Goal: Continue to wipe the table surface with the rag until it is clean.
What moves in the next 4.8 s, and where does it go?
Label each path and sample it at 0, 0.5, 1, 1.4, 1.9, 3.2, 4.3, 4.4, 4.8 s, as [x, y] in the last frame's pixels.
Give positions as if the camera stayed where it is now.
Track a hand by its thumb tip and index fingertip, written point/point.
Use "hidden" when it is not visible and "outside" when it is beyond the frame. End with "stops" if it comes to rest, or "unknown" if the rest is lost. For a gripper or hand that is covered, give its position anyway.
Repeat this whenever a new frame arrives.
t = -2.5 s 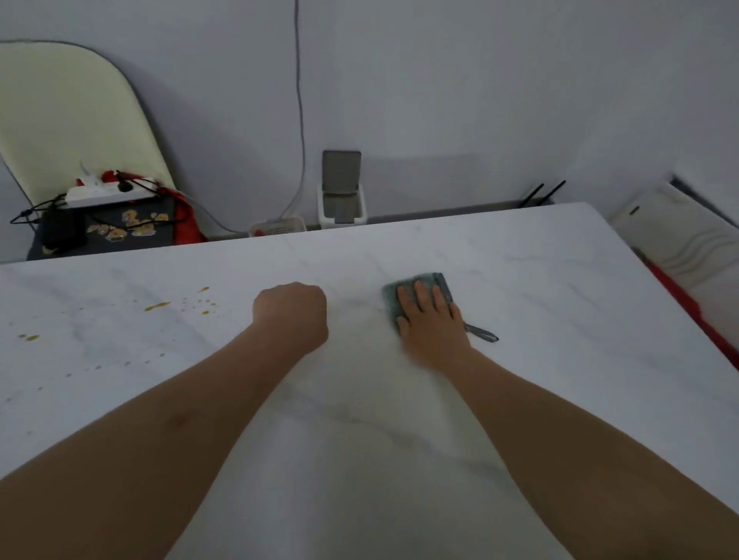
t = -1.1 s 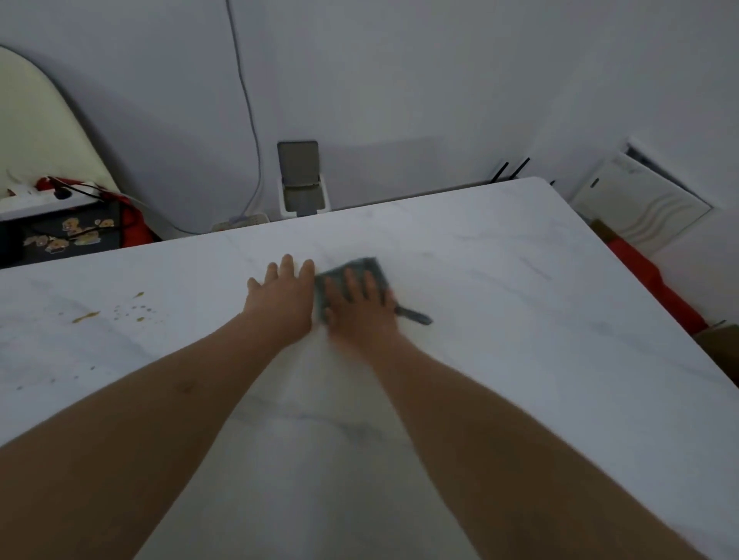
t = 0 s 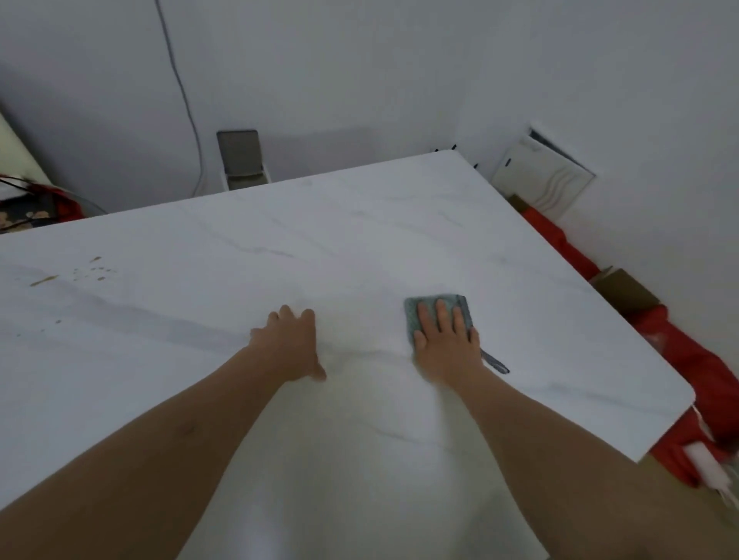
gray-green rag with hanging loop: [439, 320] [459, 275] [520, 252] [434, 236] [481, 273] [176, 303] [178, 252] [182, 242] [99, 326]
left hand: [323, 380]/[305, 326] [340, 364]/[316, 324] [402, 330]/[374, 283] [405, 329]/[374, 283] [350, 351]/[311, 300] [64, 423]/[26, 399] [70, 411]/[29, 380] stops
right hand: [420, 331]/[425, 304] [442, 278]/[450, 258] [510, 254]/[511, 236] [429, 246]/[424, 226] [467, 281]/[470, 261] [138, 329]/[135, 296] [157, 271]/[145, 249] [154, 259]/[152, 236] [72, 373]/[60, 334]

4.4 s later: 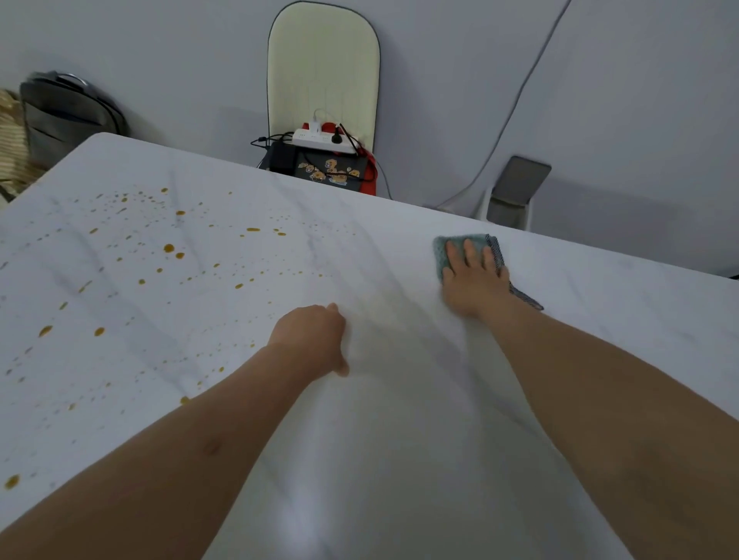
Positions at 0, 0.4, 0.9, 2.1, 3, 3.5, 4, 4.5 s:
gray-green rag with hanging loop: [468, 260] [383, 302] [420, 302] [257, 344] [91, 486] [174, 419] outside [121, 428]
left hand: [344, 369]/[330, 324] [347, 369]/[332, 324] [345, 371]/[330, 326] [167, 450]/[129, 405] outside outside outside outside
right hand: [448, 269]/[453, 245] [365, 343]/[363, 297] [466, 268]/[458, 264] [232, 358]/[255, 313] [53, 527]/[71, 455] [168, 429]/[174, 387] outside [101, 449]/[110, 397]

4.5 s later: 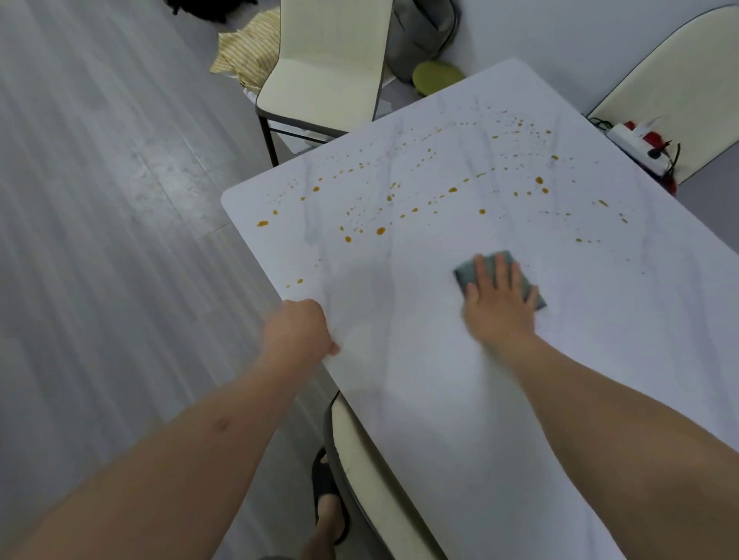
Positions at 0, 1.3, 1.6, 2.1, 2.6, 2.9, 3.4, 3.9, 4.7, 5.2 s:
gray-green rag with hanging loop: [498, 283] [498, 328] [543, 334] [454, 396] [645, 409] [686, 348] [714, 442] [503, 376] [504, 437] [575, 503]
left hand: [337, 347]/[312, 332] [384, 372]/[334, 304] [385, 372]/[336, 299] [395, 360]/[379, 321] [528, 377]/[496, 307] [526, 376]/[498, 299] [527, 379]/[498, 297] [507, 351]/[479, 323] [468, 389]/[448, 363] [496, 392]/[473, 351]
right hand: [471, 286]/[482, 258] [472, 342]/[474, 309] [512, 323]/[537, 300] [425, 420]/[425, 373] [604, 401]/[627, 374] [648, 334]/[676, 321] [674, 422]/[704, 409] [455, 378]/[479, 344] [460, 433]/[493, 398] [532, 510]/[551, 462]

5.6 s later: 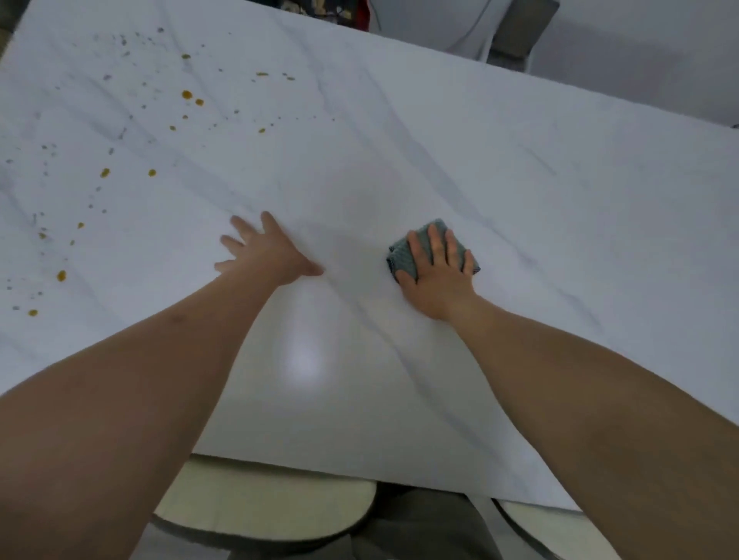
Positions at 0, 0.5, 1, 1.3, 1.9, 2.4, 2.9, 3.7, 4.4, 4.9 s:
gray-green rag with hanging loop: [432, 254] [396, 103] [256, 159] [333, 101] [195, 210] [194, 150] [247, 134] [166, 215] [217, 227] [270, 197]
left hand: [325, 270]/[264, 218] [304, 243]/[228, 199] [304, 245]/[228, 203] [238, 276]/[147, 255] [228, 292]/[142, 260] [226, 293]/[138, 257] [225, 293]/[138, 258] [226, 292]/[137, 251] [221, 285]/[137, 257] [139, 285]/[139, 265]
right hand: [401, 270]/[414, 233] [364, 110]/[384, 82] [244, 185]/[229, 158] [309, 112]/[315, 85] [186, 240]/[165, 211] [174, 170]/[166, 139] [258, 159]/[224, 140] [153, 237]/[149, 211] [196, 248]/[192, 216] [240, 205]/[249, 172]

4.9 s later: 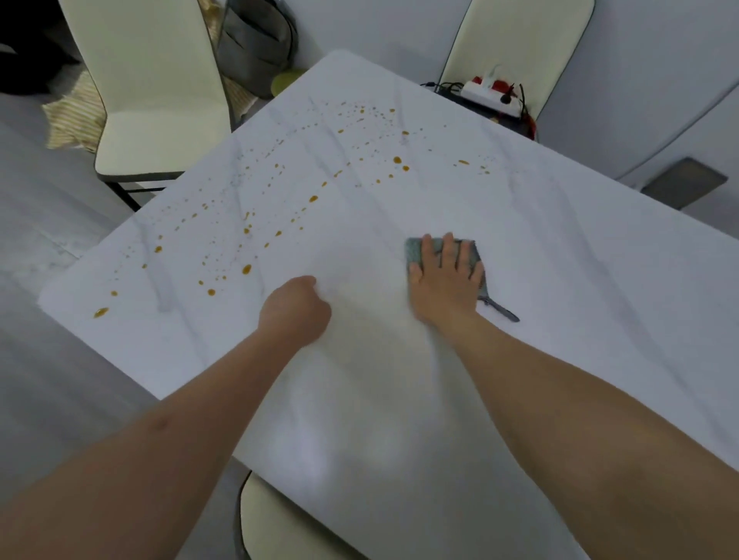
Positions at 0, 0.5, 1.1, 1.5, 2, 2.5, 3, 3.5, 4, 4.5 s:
gray-green rag with hanging loop: [445, 267] [442, 296] [625, 247] [557, 167] [505, 176] [449, 170] [541, 182] [467, 196] [435, 213] [543, 191]
left hand: [312, 305]/[313, 286] [414, 276]/[398, 275] [464, 262]/[443, 232] [462, 266]/[439, 229] [465, 264]/[441, 228] [462, 261]/[440, 225] [410, 258]/[382, 232] [406, 256]/[379, 228] [403, 258]/[383, 236] [404, 263]/[386, 232]
right hand: [416, 265]/[432, 239] [413, 324]/[407, 294] [601, 236]/[616, 221] [537, 156]/[547, 142] [487, 189]/[478, 166] [434, 182]/[425, 159] [529, 190]/[532, 172] [457, 212]/[453, 192] [419, 230]/[429, 209] [535, 201]/[535, 182]

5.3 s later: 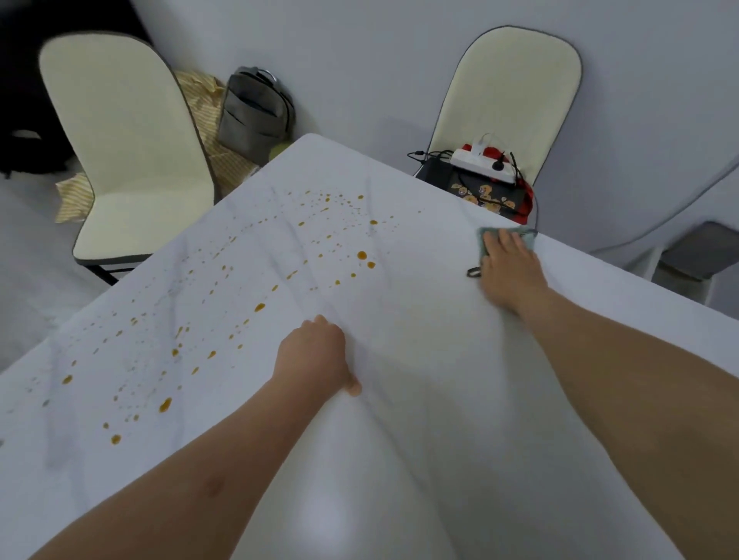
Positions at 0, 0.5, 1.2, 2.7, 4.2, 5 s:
gray-green rag with hanging loop: [506, 245] [313, 274] [315, 299] [454, 293] [457, 331] [611, 302]
left hand: [356, 387]/[328, 344] [357, 384]/[331, 336] [318, 393]/[284, 373] [295, 432]/[258, 377] [291, 436]/[264, 400] [468, 447]/[429, 364]
right hand: [487, 256]/[489, 237] [320, 311]/[308, 293] [315, 331]/[297, 297] [457, 322]/[473, 305] [442, 320]/[461, 292] [582, 299]/[604, 279]

